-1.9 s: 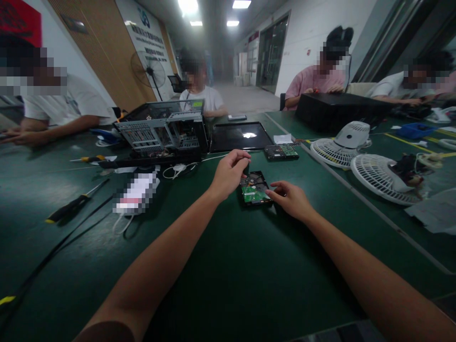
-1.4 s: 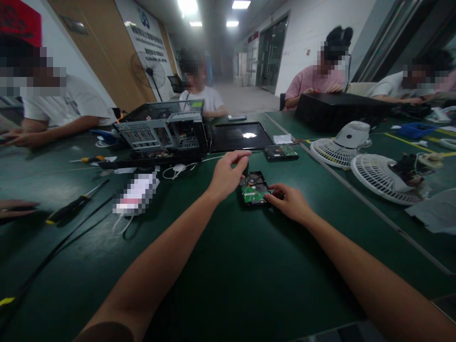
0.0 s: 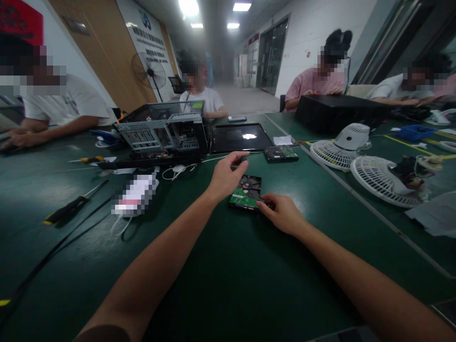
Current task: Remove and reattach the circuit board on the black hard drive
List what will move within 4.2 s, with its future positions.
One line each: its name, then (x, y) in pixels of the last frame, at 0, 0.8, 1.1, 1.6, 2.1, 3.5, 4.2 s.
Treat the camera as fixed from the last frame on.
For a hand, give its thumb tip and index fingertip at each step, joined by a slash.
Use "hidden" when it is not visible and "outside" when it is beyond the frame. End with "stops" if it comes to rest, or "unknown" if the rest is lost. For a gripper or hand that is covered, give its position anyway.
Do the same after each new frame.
black hard drive: (247, 192) (243, 194) (238, 202) (239, 203) (267, 177) (271, 177) (319, 169)
green circuit board: (244, 199) (240, 201) (225, 203) (226, 202) (258, 171) (262, 164) (311, 159)
small dark-handled screwdriver: (239, 163) (232, 154) (212, 152) (217, 158) (226, 201) (234, 202) (209, 199)
left hand: (247, 163)/(250, 155) (237, 157)/(239, 147) (218, 151)/(225, 145) (231, 152)/(232, 158) (255, 179)/(251, 187) (257, 175)/(254, 180) (239, 185)/(237, 183)
right hand: (258, 203)/(259, 203) (263, 193)/(258, 175) (263, 210)/(260, 186) (249, 219)/(248, 179) (266, 190)/(285, 164) (286, 173)/(264, 171) (332, 160)/(317, 159)

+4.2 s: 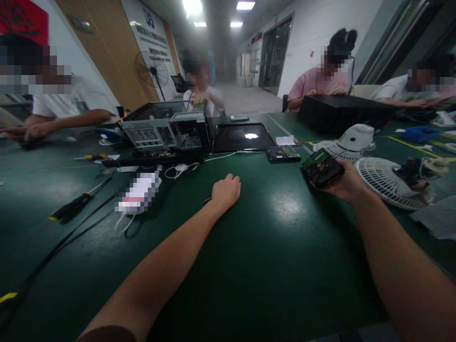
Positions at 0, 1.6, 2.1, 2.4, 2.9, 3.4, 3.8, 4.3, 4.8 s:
black hard drive: (322, 169) (316, 166) (267, 188) (259, 200) (241, 207) (247, 200) stops
green circuit board: (315, 160) (287, 176) stops
small dark-handled screwdriver: (212, 198) (221, 202) (207, 200) (207, 200) hidden hidden hidden (192, 197) (192, 197)
left hand: (241, 184)/(240, 183) (262, 196)/(255, 189) (236, 183)/(232, 181) (236, 182)/(231, 181) (231, 179)/(230, 181) (242, 174)/(240, 179) (218, 174)/(213, 177) stops
right hand: (336, 161)/(320, 160) (328, 162)/(315, 159) (282, 182)/(275, 183) (276, 190)/(274, 201) (255, 215)/(256, 226) (257, 222)/(250, 219) (282, 174)/(299, 162) (282, 169)/(293, 160) (281, 172)/(289, 159)

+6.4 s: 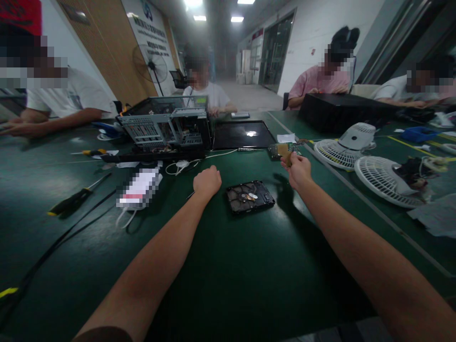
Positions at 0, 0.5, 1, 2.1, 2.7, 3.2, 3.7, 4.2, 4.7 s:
green circuit board: (282, 153) (277, 163) (296, 153) (283, 179) (279, 181) (281, 175) (275, 184) (267, 188) (264, 184)
small dark-handled screwdriver: (192, 194) (192, 193) (193, 193) hidden hidden hidden hidden (248, 179) (237, 188)
left hand: (219, 171)/(215, 173) (219, 171)/(215, 173) (218, 171)/(215, 173) (219, 172)/(216, 174) (220, 172)/(216, 174) (228, 182)/(225, 190) (234, 175)/(227, 185) (264, 181)/(257, 183) (262, 188)/(260, 185)
right hand: (293, 150)/(289, 154) (284, 159)/(285, 162) (303, 150)/(302, 154) (279, 181)/(280, 172) (277, 183)/(278, 174) (276, 179)/(281, 176) (272, 185)/(274, 181) (271, 187)/(271, 181) (276, 179)/(278, 169)

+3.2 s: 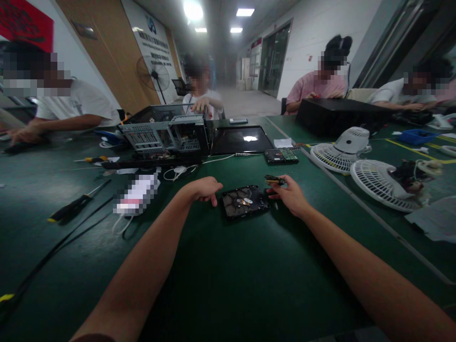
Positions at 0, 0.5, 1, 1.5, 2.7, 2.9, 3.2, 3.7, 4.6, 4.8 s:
green circuit board: (274, 181) (268, 189) (258, 193) (255, 190) (257, 198) (257, 197) (257, 197) (255, 196) (252, 200) (252, 199)
small dark-handled screwdriver: hidden hidden (242, 185) (231, 193) (243, 193) (243, 192) (243, 192) (242, 192) hidden hidden
left hand: (224, 188)/(221, 196) (229, 180)/(223, 191) (256, 187)/(251, 188) (255, 194)/(254, 190) (252, 201)/(251, 199) (251, 199)/(251, 197) (250, 198)/(251, 196) (249, 198)/(250, 196) (247, 199)/(247, 197) (251, 206)/(254, 202)
right hand: (270, 184)/(275, 181) (266, 190)/(269, 186) (264, 193)/(264, 187) (268, 185)/(270, 175) (263, 191)/(266, 189) (263, 191)/(264, 187) (261, 192)/(262, 188) (261, 196)/(260, 182) (261, 193)/(262, 184) (259, 197)/(259, 187)

